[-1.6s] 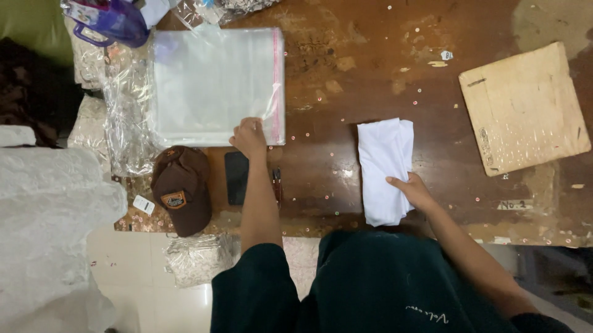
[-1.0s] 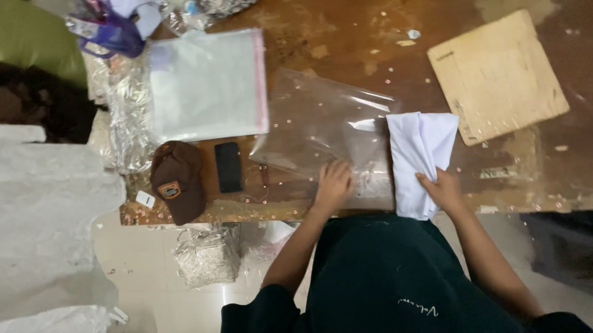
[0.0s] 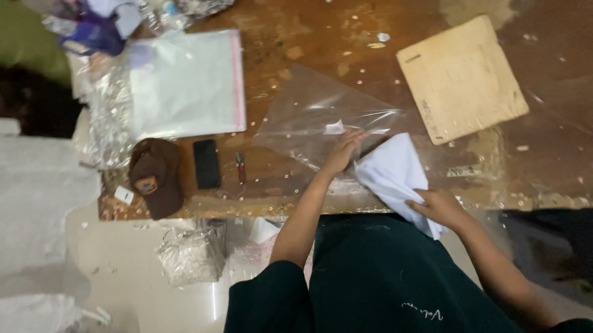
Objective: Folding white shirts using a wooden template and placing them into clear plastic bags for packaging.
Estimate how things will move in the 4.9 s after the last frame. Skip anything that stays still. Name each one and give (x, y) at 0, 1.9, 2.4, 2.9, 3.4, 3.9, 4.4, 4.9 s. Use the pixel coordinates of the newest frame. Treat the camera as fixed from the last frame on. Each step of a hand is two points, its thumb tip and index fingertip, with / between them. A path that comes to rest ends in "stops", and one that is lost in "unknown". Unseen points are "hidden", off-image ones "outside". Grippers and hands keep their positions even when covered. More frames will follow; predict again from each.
white shirt: (398, 182) (366, 156) (363, 154) (361, 154) (371, 137) (371, 132) (367, 137) (376, 132)
clear plastic bag: (329, 130) (363, 146) (361, 153) (360, 151) (372, 132) (371, 129) (373, 137) (378, 138)
left hand: (358, 143)/(370, 139) (398, 202)/(407, 191) (341, 186)/(340, 171) (336, 183)/(330, 179) (396, 196)/(396, 171) (387, 183)/(393, 173) (402, 194)/(408, 186) (365, 204)/(378, 182)
right hand: (408, 205)/(409, 198) (383, 171)/(392, 167) (348, 193)/(342, 184) (386, 183)/(394, 161) (389, 199)/(384, 198) (374, 177)/(376, 158) (354, 182)/(351, 160) (390, 170)/(416, 146)

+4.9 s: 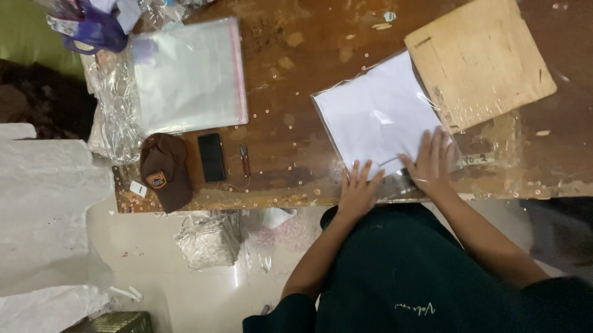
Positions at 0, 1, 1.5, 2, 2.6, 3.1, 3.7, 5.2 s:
left hand: (372, 192)/(385, 169) (357, 196)/(359, 193) (349, 181)/(354, 180) (329, 169)/(326, 162) (334, 183)/(333, 177) (334, 160)/(329, 158) (351, 180)/(351, 158) (367, 214)/(374, 207)
right hand: (398, 156)/(427, 130) (361, 200)/(362, 193) (361, 207)/(364, 205) outside (427, 181)/(425, 178) (430, 160)/(434, 155) (412, 182)/(421, 156) (447, 9)/outside

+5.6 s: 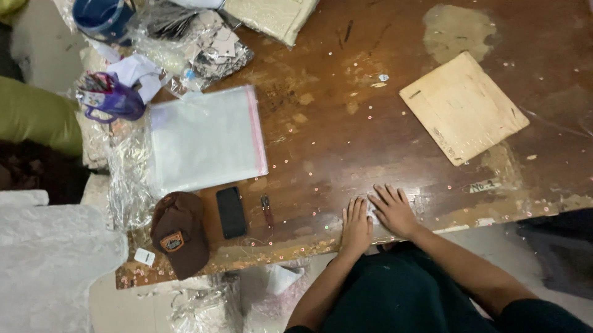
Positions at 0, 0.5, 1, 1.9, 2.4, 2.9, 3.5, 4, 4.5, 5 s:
white shirt: hidden hidden outside outside outside outside outside (474, 294) (542, 179) (371, 174)
left hand: (373, 222)/(368, 203) (372, 216)/(365, 199) (382, 243)/(368, 237) outside outside outside outside (463, 316)/(454, 310) (442, 238)/(435, 241) (326, 201)/(315, 189)
right hand: (373, 210)/(369, 195) (371, 214)/(364, 195) (384, 242)/(366, 234) outside outside outside outside (526, 251)/(522, 249) (534, 111)/(522, 101) (390, 168)/(392, 152)

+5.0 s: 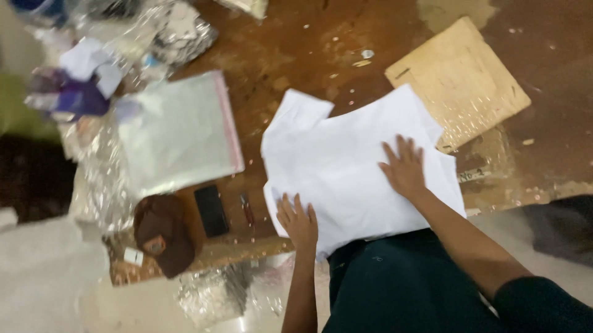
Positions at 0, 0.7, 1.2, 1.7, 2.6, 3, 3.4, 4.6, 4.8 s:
white shirt: (357, 176) (380, 147) (383, 151) (383, 151) (383, 151) (383, 151) (385, 155) (394, 141) (391, 135)
wooden folding template: (459, 85) (459, 85) (456, 67) (512, 3) (322, 166) (326, 163) (319, 163) stops
left hand: (310, 205)/(298, 194) (338, 155)/(325, 140) (346, 190)/(334, 177) (346, 216)/(337, 204) (287, 206)/(276, 201) (292, 207)/(283, 201) (319, 247)/(320, 255) (353, 212)/(355, 193) (353, 211)/(354, 191)
right hand: (379, 166)/(382, 146) (440, 144)/(452, 126) (502, 49)/(529, 46) outside (338, 181)/(335, 166) (440, 223)/(444, 205) (469, 202)/(481, 203) (434, 188)/(440, 170) (443, 187)/(451, 167)

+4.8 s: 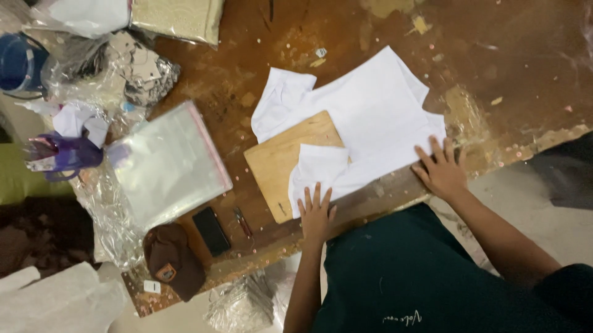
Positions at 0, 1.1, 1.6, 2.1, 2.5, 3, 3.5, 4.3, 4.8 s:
white shirt: (357, 128) (344, 140) (352, 145) (352, 142) (348, 140) (305, 168) (302, 173) (330, 160) (328, 159)
wooden folding template: (298, 165) (298, 165) (298, 165) (298, 165) (298, 165) (298, 165) (290, 174) (338, 167) (335, 167)
left hand: (335, 207)/(332, 189) (287, 163)/(292, 160) (332, 166)/(326, 149) (400, 162)/(391, 140) (420, 141)/(415, 124) (289, 211)/(294, 205) (283, 212)/(282, 217) (314, 217)/(304, 209) (317, 202)/(308, 200)
right hand: (415, 167)/(419, 146) (400, 98)/(398, 94) (388, 96)/(386, 80) (401, 73)/(403, 68) (389, 70)/(385, 69) (261, 149)/(259, 147) (284, 141)/(284, 134) (380, 148)/(377, 142) (370, 147)/(377, 143)

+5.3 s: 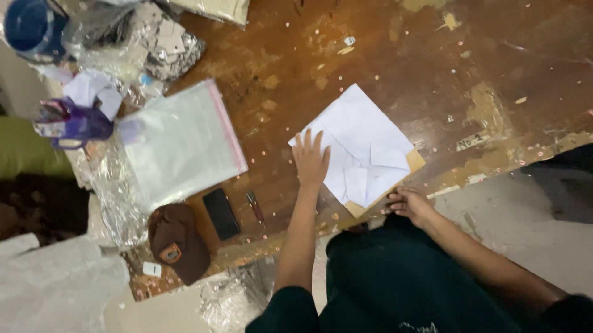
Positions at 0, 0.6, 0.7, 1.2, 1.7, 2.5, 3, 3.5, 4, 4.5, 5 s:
white shirt: (353, 145) (353, 145) (353, 145) (357, 142) (361, 151) (354, 160) (350, 164) (389, 158) (451, 165) (409, 184) (376, 148)
wooden folding template: (363, 157) (465, 205) (486, 194) (436, 53) (426, 50) stops
clear plastic bag: hidden hidden hidden hidden hidden (170, 147) (169, 149) (301, 151) (341, 162) (361, 152) (384, 148)
left hand: (328, 149)/(322, 134) (343, 146)/(332, 130) (346, 159)/(335, 143) (348, 180)/(328, 184) (361, 177)/(336, 176) (250, 152)/(248, 149) (210, 150)/(213, 148) (333, 179)/(331, 178) (389, 177)/(382, 156) (378, 158)/(388, 151) (432, 189)/(443, 173)
right hand: (400, 189)/(396, 191) (527, 222)/(520, 225) (551, 210)/(545, 212) (442, 98)/(450, 89) (385, 134)/(387, 129) (343, 162)/(354, 159) (340, 163)/(349, 161) (387, 160)/(390, 160) (454, 167)/(454, 167) (427, 193)/(422, 183) (390, 159)/(392, 152)

